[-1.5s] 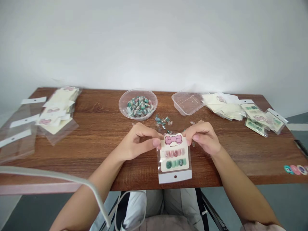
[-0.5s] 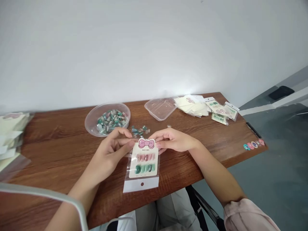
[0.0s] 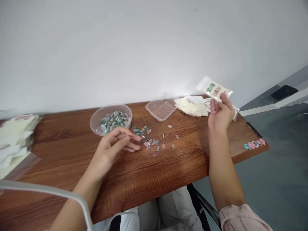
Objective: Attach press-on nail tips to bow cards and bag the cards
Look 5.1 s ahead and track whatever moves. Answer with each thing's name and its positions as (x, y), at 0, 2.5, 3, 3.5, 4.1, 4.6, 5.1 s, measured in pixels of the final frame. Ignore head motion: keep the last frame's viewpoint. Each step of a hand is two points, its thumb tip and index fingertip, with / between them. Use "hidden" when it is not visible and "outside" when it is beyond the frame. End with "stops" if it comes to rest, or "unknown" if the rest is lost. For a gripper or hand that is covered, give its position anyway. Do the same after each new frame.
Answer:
bagged bow card with pink and green nails: (215, 89) hidden hidden hidden hidden hidden (213, 108)
cream card with pink bow: (20, 124) (1, 133) outside outside outside outside (29, 186)
clear bag with white header: (20, 124) outside outside outside outside outside (29, 194)
left hand: (131, 135)/(131, 138) outside outside outside outside outside (94, 180)/(101, 177)
right hand: (216, 103)/(221, 95) (190, 109)/(190, 105) (191, 109)/(188, 104) (23, 195)/(15, 184) (9, 181)/(13, 157) outside (95, 161)/(91, 165)

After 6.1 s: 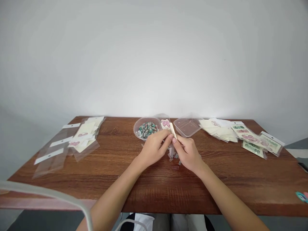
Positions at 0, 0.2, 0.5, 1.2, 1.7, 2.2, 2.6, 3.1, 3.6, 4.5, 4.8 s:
cream card with pink bow: (169, 129) (169, 133) (170, 135) (173, 138) (181, 134) (200, 124) (189, 131) (187, 133) (177, 150) (160, 181) (161, 180)
clear bag with white header: (168, 133) (169, 137) (169, 138) (170, 142) (173, 136) (125, 126) (134, 128) (131, 136) (120, 145) (126, 148) (153, 148)
left hand: (172, 135)/(168, 145) (172, 141)/(167, 149) (173, 144)/(170, 152) (175, 146)/(172, 155) (168, 138)/(163, 150) (124, 125)/(120, 138) (130, 130)/(131, 140) (127, 135)/(128, 142) (119, 149)/(119, 153) (126, 152)/(127, 155) (151, 147)/(150, 152)
right hand: (172, 138)/(170, 147) (172, 143)/(175, 153) (174, 147)/(172, 151) (178, 143)/(183, 154) (189, 134)/(192, 145) (208, 124)/(205, 126) (198, 130)/(194, 129) (195, 132)/(191, 131) unknown

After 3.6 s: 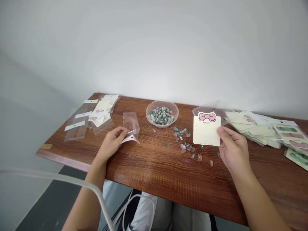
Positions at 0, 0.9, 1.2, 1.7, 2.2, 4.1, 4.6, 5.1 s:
cream card with pink bow: (194, 145) (168, 171) (169, 174) (169, 174) (169, 174) (169, 174) (169, 174) (165, 183)
clear bag with white header: (131, 126) (136, 131) (164, 137) (184, 138) (185, 138) (127, 142) stops
left hand: (130, 131)/(129, 134) (135, 136)/(136, 139) (162, 137)/(160, 141) (182, 139)/(179, 145) (177, 135)/(172, 141) unknown

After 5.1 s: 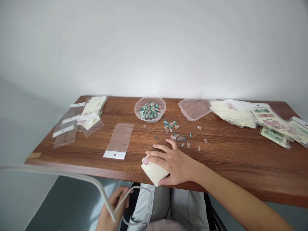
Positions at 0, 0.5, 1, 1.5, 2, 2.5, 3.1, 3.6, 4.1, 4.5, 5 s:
cream card with pink bow: (155, 170) (155, 171) (157, 171) (175, 140) (178, 132) (174, 163) (172, 158) (156, 134) (158, 123) (164, 124) (165, 124)
green nail tip: hidden hidden hidden hidden hidden (165, 123) (165, 123) (185, 126) (208, 130) stops
right hand: (156, 187)/(146, 161) (156, 188)/(147, 161) (157, 190)/(149, 159) (171, 158)/(179, 116) (182, 150)/(192, 110) (173, 126)/(172, 125) (168, 123)/(166, 125) (183, 129)/(177, 128) (212, 133)/(210, 134) (210, 135)/(207, 129) (209, 134)/(209, 130)

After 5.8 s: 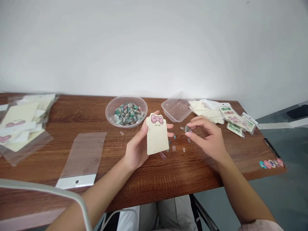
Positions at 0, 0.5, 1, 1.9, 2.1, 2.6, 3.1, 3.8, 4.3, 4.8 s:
cream card with pink bow: (157, 135) (157, 137) (158, 139) (159, 139) (160, 138) (162, 139) (165, 147) (167, 158) (164, 154) (155, 139)
green nail tip: (188, 130) (156, 138) (156, 139) (156, 137) hidden hidden hidden hidden hidden hidden
green nail tip: hidden hidden hidden hidden hidden hidden hidden (150, 124) (158, 122) (193, 153)
left hand: (149, 123)/(162, 114) (151, 122)/(164, 117) (155, 123)/(169, 121) (163, 141)/(168, 121) (162, 140)/(169, 130) (163, 138)/(170, 134) (165, 144)/(176, 137) (165, 153)/(182, 148) (162, 148)/(178, 143) (154, 132)/(168, 128)
right hand: (186, 132)/(186, 128) (156, 141)/(157, 138) (157, 142)/(157, 139) (158, 140)/(157, 139) (159, 139)/(157, 138) (171, 131)/(170, 128) (159, 117)/(158, 120) (150, 124)/(149, 125) (159, 121)/(161, 123) (196, 155)/(194, 156)

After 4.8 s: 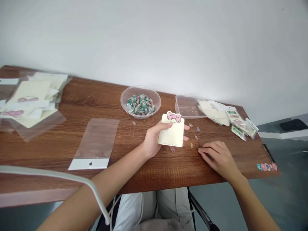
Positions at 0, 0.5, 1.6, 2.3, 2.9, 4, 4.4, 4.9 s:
cream card with pink bow: (171, 130) (172, 130) (172, 130) (173, 133) (173, 132) (170, 119) stops
green nail tip: hidden hidden (167, 127) (169, 130) (169, 130) (164, 117) stops
green nail tip: (199, 149) (198, 150) (198, 149) (174, 132) (172, 131) (167, 117) hidden hidden
left hand: (174, 123)/(184, 121) (174, 123)/(184, 122) (173, 118)/(187, 123) (171, 114)/(186, 120) (172, 116)/(185, 123) (178, 118)/(176, 117) (175, 117)/(173, 114) (175, 119)/(172, 115)
right hand: (202, 151)/(200, 152) (200, 152)/(198, 148) (200, 152)/(198, 148) (176, 134)/(174, 131) (174, 132)/(170, 131) (185, 130)/(184, 132) (186, 134)/(186, 133) (184, 134)/(184, 134)

